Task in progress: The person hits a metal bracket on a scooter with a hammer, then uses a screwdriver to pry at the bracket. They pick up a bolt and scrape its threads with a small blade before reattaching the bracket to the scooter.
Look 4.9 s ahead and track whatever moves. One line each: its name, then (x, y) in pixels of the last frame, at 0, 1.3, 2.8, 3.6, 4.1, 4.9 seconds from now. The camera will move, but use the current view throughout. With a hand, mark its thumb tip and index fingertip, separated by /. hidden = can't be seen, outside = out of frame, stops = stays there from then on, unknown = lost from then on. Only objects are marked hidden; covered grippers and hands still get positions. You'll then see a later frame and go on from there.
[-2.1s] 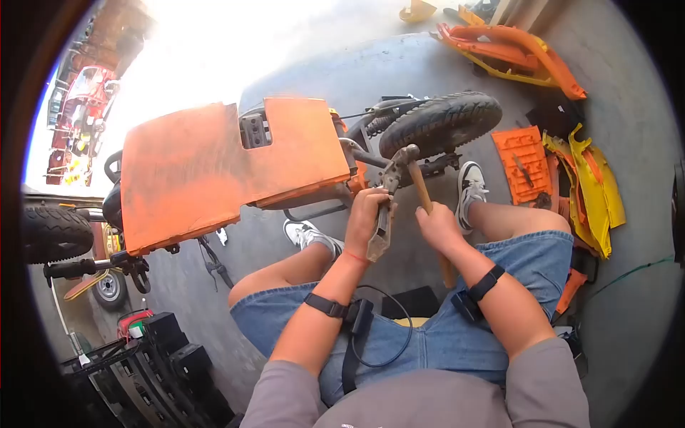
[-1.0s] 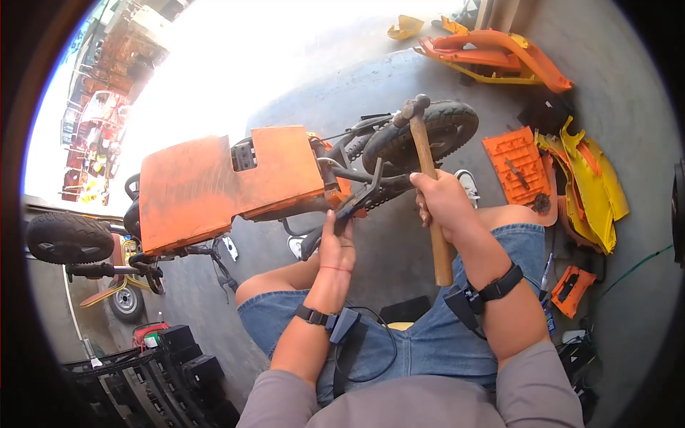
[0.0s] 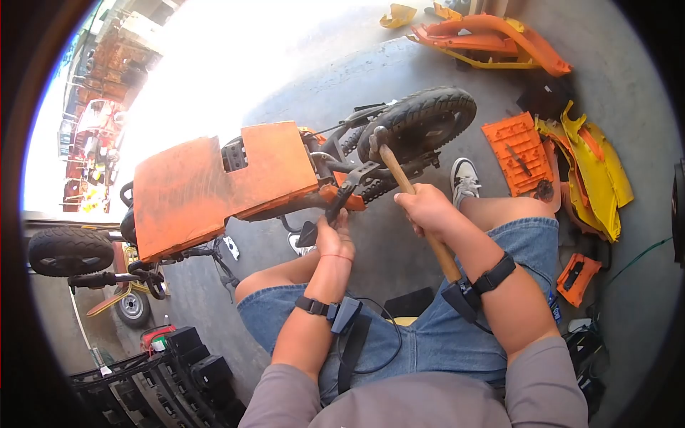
wooden-handled hammer: (410, 195) (413, 184) (416, 197) (551, 302) (486, 309) (483, 318)
metal kickstand bracket: (338, 201) (344, 203) (344, 205) (344, 213) (340, 222) (340, 227)
left hand: (320, 213)/(332, 211) (323, 213)/(337, 214) (323, 212)/(336, 212) (322, 210)/(331, 200) (345, 227)/(344, 218) (349, 231)/(349, 221)
right hand: (397, 197)/(406, 207) (398, 191)/(402, 201) (398, 197)/(401, 208) (554, 329)/(555, 322) (493, 334)/(496, 330) (419, 381)/(418, 381)

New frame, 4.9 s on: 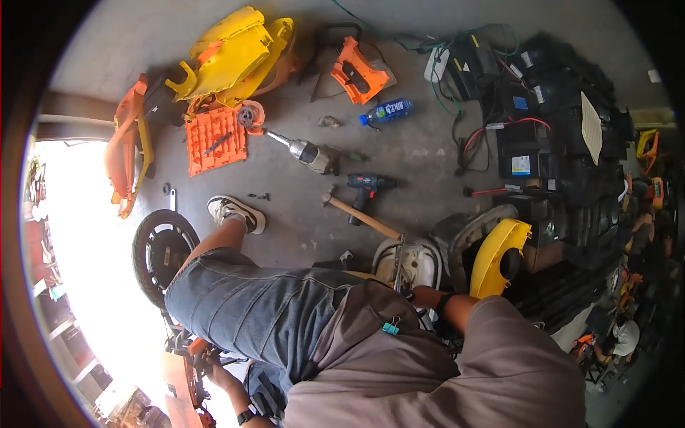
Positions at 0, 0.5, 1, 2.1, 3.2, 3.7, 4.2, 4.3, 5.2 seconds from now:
metal kickstand bracket: (203, 362) (191, 381) hidden (247, 412) (205, 355) (181, 343) (180, 338) (181, 340) (180, 348)
long black-handled screwdriver: hidden hidden hidden (399, 307) outside outside (175, 357) (174, 359) (139, 334)
left hand: (206, 358)/(204, 353) (198, 371)/(195, 366) outside (398, 315)/(394, 313) outside outside (179, 354)/(175, 343) (175, 353)/(172, 343) (172, 350)/(186, 344)
right hand: (411, 306)/(414, 303) (402, 272)/(403, 271) (162, 405)/(159, 402) (248, 419)/(249, 411) (201, 360)/(206, 357) (180, 350)/(186, 350) (176, 338)/(191, 343) (172, 338)/(188, 336) (145, 340)/(148, 336)

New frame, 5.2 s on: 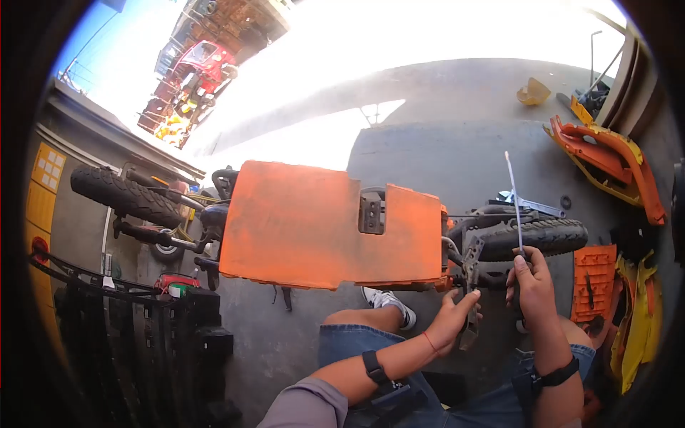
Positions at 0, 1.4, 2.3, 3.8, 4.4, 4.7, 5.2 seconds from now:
metal kickstand bracket: (470, 294) (476, 298) (467, 306) (465, 290) (464, 289) (464, 284) (420, 339)
long black-handled screwdriver: (520, 244) (512, 284) (486, 321) (492, 315) (480, 320) (483, 315) (468, 339)
left hand: (477, 292)/(466, 293) (476, 294)/(485, 308) (472, 301)/(473, 317) (465, 315)/(456, 301) (469, 309)/(456, 307) (467, 301)/(456, 307) (411, 336)/(421, 364)
right hand: (515, 263)/(511, 258) (521, 317)/(524, 288) (492, 345)/(495, 325) (498, 354)/(508, 328) (478, 350)/(490, 328) (483, 345)/(491, 325) (464, 358)/(464, 338)

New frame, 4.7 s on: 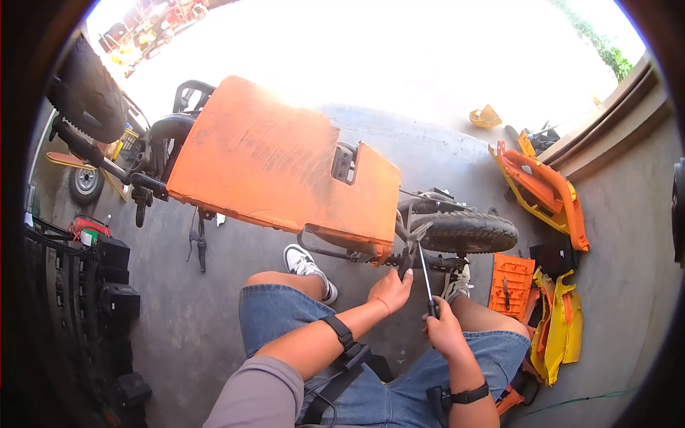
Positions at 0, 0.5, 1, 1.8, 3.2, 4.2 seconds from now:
metal kickstand bracket: (408, 257) (391, 293) (411, 306) (403, 296) (406, 284) (394, 303)
long black-handled screwdriver: (427, 287) (426, 301) (429, 319) (429, 315) (443, 300) (437, 284)
left hand: (411, 273)/(396, 279) (383, 289)/(389, 321) (412, 324)/(406, 329) (395, 320)/(387, 306) (404, 304)/(399, 298) (393, 323)/(393, 321)
right hand: (428, 315)/(433, 298) (425, 319)/(421, 301) (428, 342)/(425, 323) (427, 329)/(424, 318) (440, 319)/(439, 304) (446, 293)/(442, 285)

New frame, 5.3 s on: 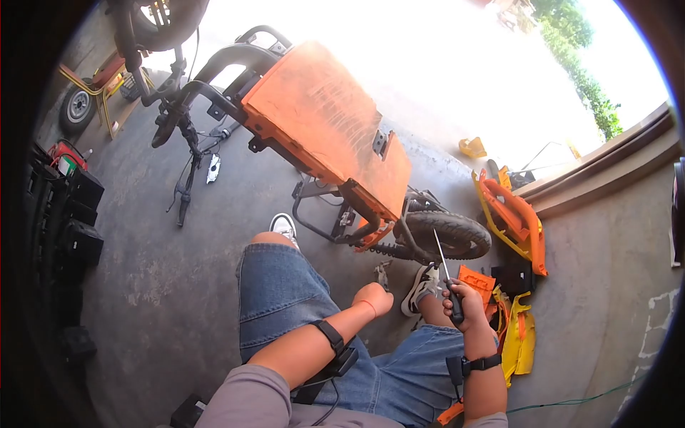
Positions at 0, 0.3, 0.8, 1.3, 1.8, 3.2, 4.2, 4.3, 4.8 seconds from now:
long black-handled screwdriver: (447, 277) (447, 273) (443, 256) (462, 280) (430, 289) (436, 294) (432, 296) stops
right hand: (455, 286)/(448, 280) (457, 284)/(448, 278) (452, 261)/(442, 259) (469, 290)/(463, 284) (435, 310)/(434, 292) (444, 309)/(441, 299) (442, 309)/(439, 307) (443, 306)/(439, 305) (438, 308)/(439, 304)

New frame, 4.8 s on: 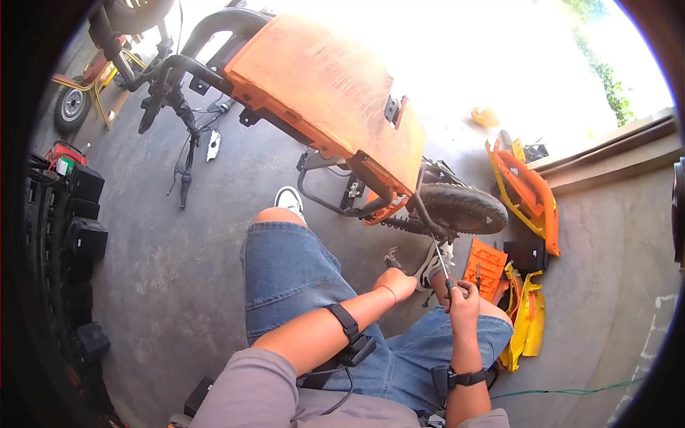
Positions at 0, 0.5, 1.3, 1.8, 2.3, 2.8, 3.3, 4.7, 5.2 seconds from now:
metal kickstand bracket: (399, 269) (418, 253) hidden hidden hidden (382, 253) (404, 264) (421, 252) (431, 215)
long black-handled screwdriver: (445, 275) (446, 276) hidden hidden hidden (450, 218) (494, 235) (479, 199) (487, 185)
left hand: (411, 280)/(400, 287) (422, 263)/(422, 271) unknown

